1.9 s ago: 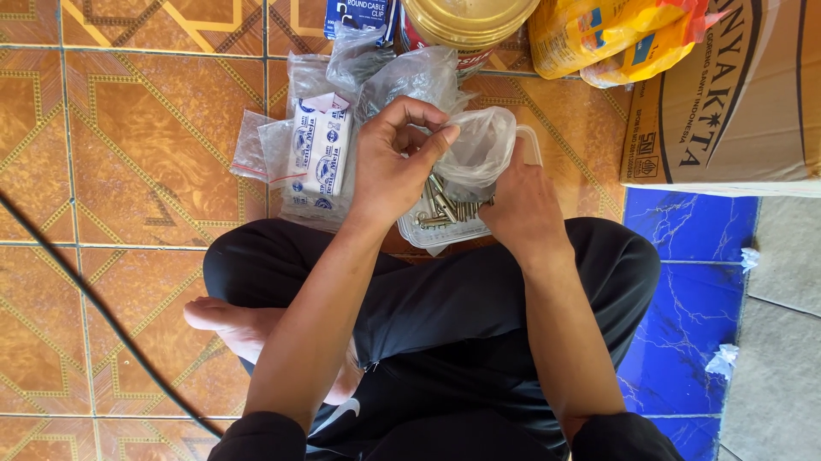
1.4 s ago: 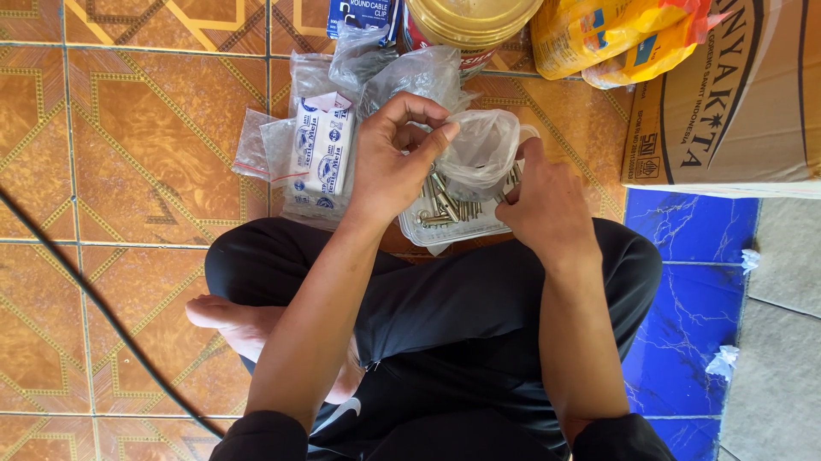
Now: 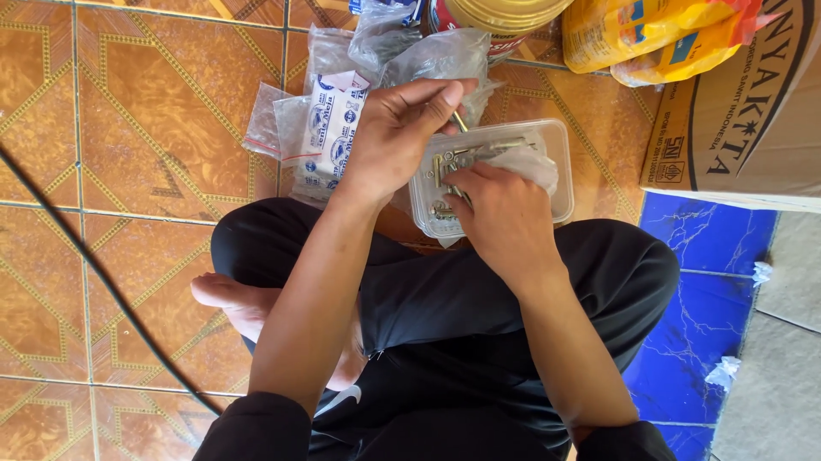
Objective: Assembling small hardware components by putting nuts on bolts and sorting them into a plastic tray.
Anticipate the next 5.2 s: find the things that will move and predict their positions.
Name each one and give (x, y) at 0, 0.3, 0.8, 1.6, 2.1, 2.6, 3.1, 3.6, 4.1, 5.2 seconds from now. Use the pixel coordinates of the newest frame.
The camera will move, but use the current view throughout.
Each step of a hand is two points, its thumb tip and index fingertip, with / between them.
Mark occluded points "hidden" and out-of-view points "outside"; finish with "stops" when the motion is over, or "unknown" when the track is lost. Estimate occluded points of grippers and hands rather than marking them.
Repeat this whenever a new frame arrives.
threaded metal bolt: (458, 120) (451, 119) (450, 123) (434, 102) (448, 99) (450, 101) (454, 106) (458, 109) (458, 109) (497, 146)
left hand: (455, 96)/(471, 88) (451, 92)/(467, 86) (458, 94)/(471, 99) (438, 82)/(445, 67) (456, 120)/(454, 100) (455, 122)/(455, 106) (455, 128)/(457, 112) (457, 131)/(461, 117) (457, 131)/(460, 117) (488, 168)/(495, 150)
right hand: (453, 201)/(451, 184) (459, 176)/(463, 168) (449, 173)/(444, 167) (444, 160)/(442, 153) (451, 164)/(458, 164) (481, 164)/(475, 161) (502, 163)/(492, 149) (471, 190)/(473, 180) (464, 196)/(469, 185) (515, 135)/(516, 127)

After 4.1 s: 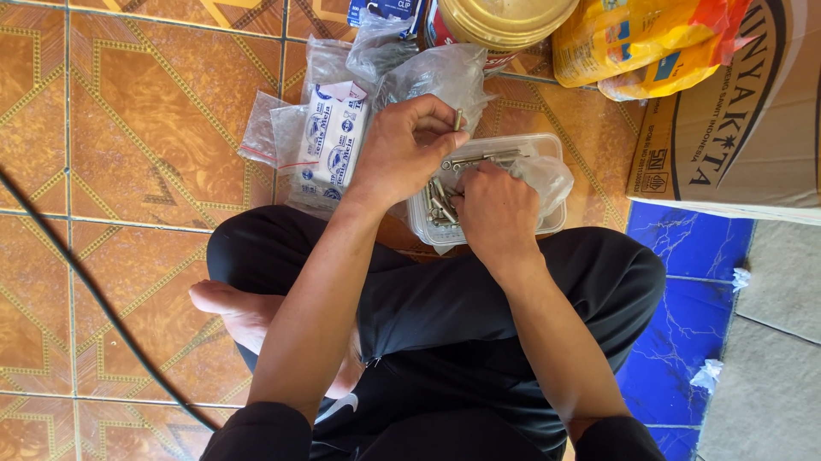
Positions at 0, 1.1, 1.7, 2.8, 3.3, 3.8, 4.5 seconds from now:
threaded metal bolt: (458, 120) (496, 156) (491, 152) (497, 155) (488, 138) (492, 145) (495, 148)
metal anchor sleeve: hidden (516, 140) (503, 142) (509, 156) (488, 138) (489, 144) (489, 148)
left hand: (457, 142)/(460, 128) (487, 177)/(494, 160) (483, 168)/(492, 139) (486, 150)/(492, 138) (488, 152)/(481, 133) (488, 159)/(484, 140) (490, 160)/(489, 141)
right hand: (462, 203)/(467, 193) (513, 146)/(514, 138) (501, 147)/(497, 139) (484, 160)/(499, 146) (484, 155)/(505, 143) (507, 151)/(520, 147) (506, 138)/(506, 125)

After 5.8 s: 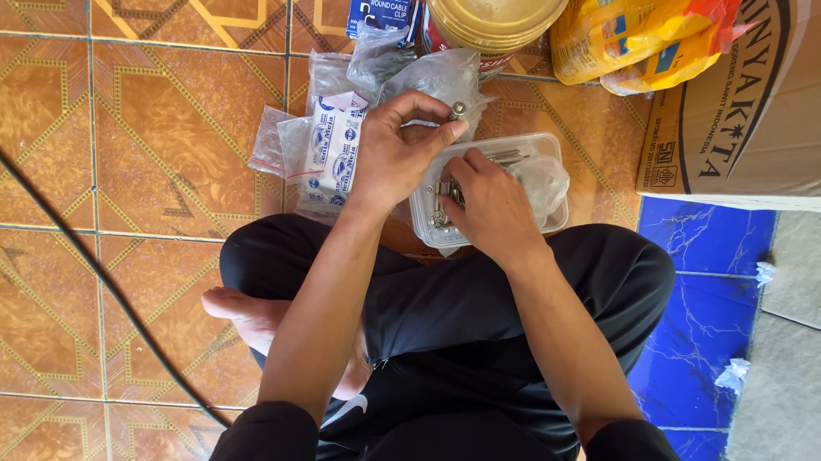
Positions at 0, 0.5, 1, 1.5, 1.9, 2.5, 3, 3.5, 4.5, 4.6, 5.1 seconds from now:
threaded metal bolt: (457, 113) (457, 111) (452, 106) (454, 108) (457, 118) (483, 151) stops
small metal washer: (459, 108) (460, 106) (454, 99) (455, 102) (458, 113) (487, 150) (495, 154) (497, 157) (496, 149) stops
small hex nut: hidden hidden hidden (451, 213) (464, 192) (490, 150) (496, 152) (498, 155) (497, 146) stops
left hand: (463, 128)/(449, 112) (462, 130)/(451, 119) (458, 132)/(447, 118) (461, 132)/(450, 121) (461, 136)/(450, 118) (484, 165)/(480, 148) (484, 165)/(486, 149) (491, 167)/(489, 151) (485, 163)/(485, 148) stops
right hand: (445, 200)/(446, 181) (448, 219)/(438, 210) (450, 210)/(444, 197) (442, 223)/(436, 216) (455, 182)/(460, 178) (481, 150)/(493, 139) (481, 151)/(498, 143) (476, 157)/(503, 152) (471, 155)/(506, 137) (471, 155)/(508, 121) (502, 150)/(497, 140)

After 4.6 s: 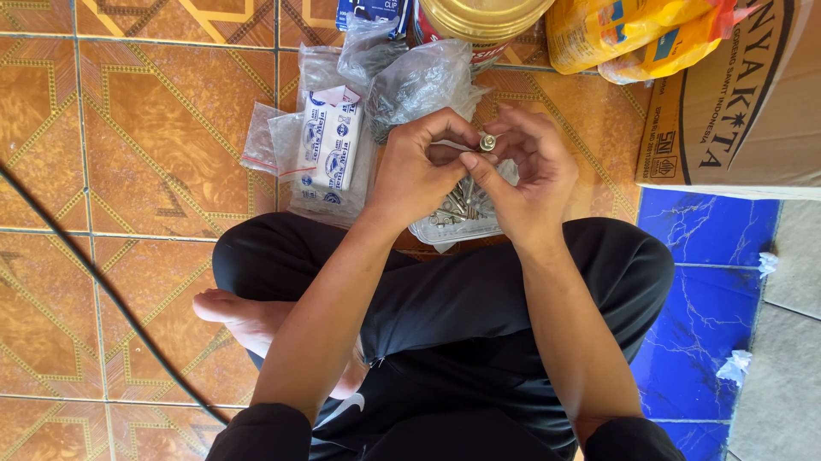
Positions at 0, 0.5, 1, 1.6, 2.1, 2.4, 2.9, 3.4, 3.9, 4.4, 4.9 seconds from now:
small clear plastic bag: (508, 173) (508, 173) (508, 173) (508, 173) (508, 173) (508, 173) (521, 174) (518, 166) (531, 161) (542, 166) (542, 166)
threaded metal bolt: (485, 143) (481, 146) (478, 141) (481, 142) (492, 150) (591, 153) (535, 179) hidden hidden hidden hidden
metal anchor sleeve: hidden hidden hidden hidden (484, 151) (583, 158) (534, 184) hidden hidden hidden hidden
small hex nut: (488, 141) (485, 144) (482, 139) (486, 142) (505, 149) (609, 137) hidden hidden hidden hidden hidden
left hand: (476, 158)/(476, 143) (482, 159)/(474, 141) (482, 159)/(472, 143) (480, 160)/(475, 145) (496, 178)/(486, 138) (536, 165)/(508, 137) (500, 166)/(489, 141) (493, 153)/(478, 139) (491, 149)/(480, 139) (461, 135)/(445, 122) (455, 139)/(439, 122)
right hand: (462, 149)/(499, 113) (494, 143)/(489, 133) (482, 141)/(486, 121) (475, 146)/(488, 132) (497, 147)/(507, 139) (619, 136)/(615, 128) (537, 152)/(544, 150) (535, 159)/(535, 149) (446, 222)/(436, 222) (460, 201)/(464, 174) (462, 205)/(465, 177)

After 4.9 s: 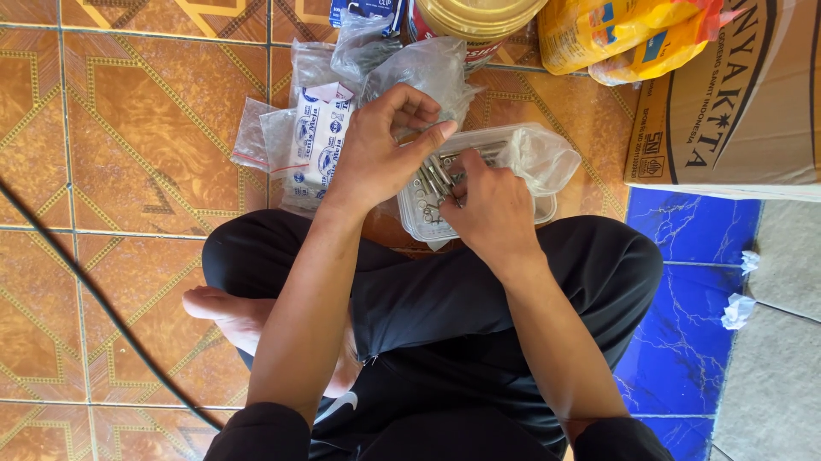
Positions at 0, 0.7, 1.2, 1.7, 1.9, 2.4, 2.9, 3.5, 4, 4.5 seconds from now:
threaded metal bolt: hidden hidden hidden hidden hidden hidden hidden (437, 163) (439, 151) (441, 141)
metal anchor sleeve: hidden hidden hidden hidden hidden hidden hidden (432, 167) (431, 162) (465, 134)
left hand: (449, 135)/(434, 119) (449, 145)/(439, 122) (449, 146)/(438, 122) (441, 142)/(439, 125) (440, 140)/(437, 124) (444, 142)/(440, 124) (446, 144)/(438, 124) (450, 134)/(442, 117) (442, 137)/(437, 112) (439, 118)/(423, 95)
right hand: (455, 202)/(458, 175) (455, 188)/(465, 165) (461, 179)/(464, 163) (447, 180)/(446, 165) (450, 178)/(450, 161) (433, 189)/(434, 175) (433, 189)/(436, 175) (439, 181)/(457, 162) (432, 182)/(455, 154) (461, 152)/(469, 129)

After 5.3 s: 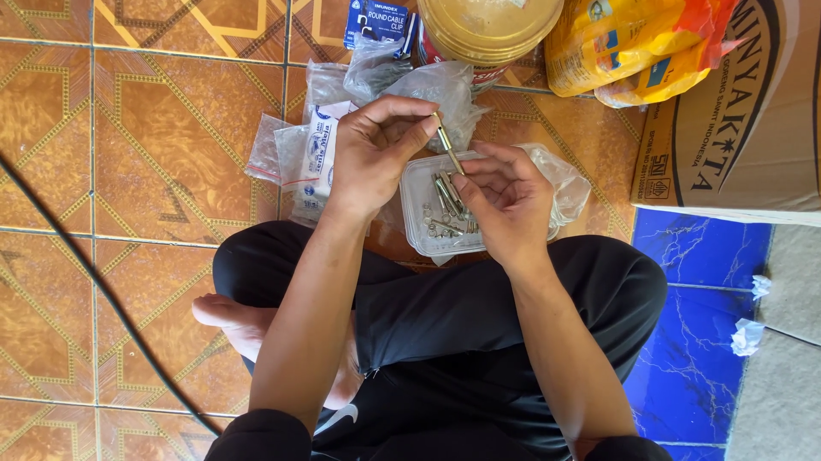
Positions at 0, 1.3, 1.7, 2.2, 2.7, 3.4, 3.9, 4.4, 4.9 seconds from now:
threaded metal bolt: (440, 128) (447, 141) (454, 141) (450, 139) (451, 138) (452, 140) (472, 163) (474, 158) (459, 143)
metal anchor sleeve: (453, 155) (444, 144) (451, 145) (448, 142) (447, 140) (451, 144) (468, 165) (470, 163) (457, 148)
small metal washer: hidden hidden hidden hidden hidden hidden (481, 163) (477, 156) (459, 138)
left hand: (437, 125)/(433, 109) (442, 159)/(441, 140) (447, 162)/(448, 141) (446, 161)/(447, 141) (447, 158)/(447, 138) (451, 164)/(449, 142) (473, 178)/(474, 159) (470, 176)/(472, 156) (458, 162)/(455, 147)
right hand: (457, 177)/(477, 144) (436, 212)/(430, 201) (437, 212)/(434, 203) (437, 212)/(438, 204) (448, 212)/(443, 204) (468, 167)/(480, 158) (483, 158)/(487, 151) (481, 157)/(483, 142) (440, 204)/(439, 194)

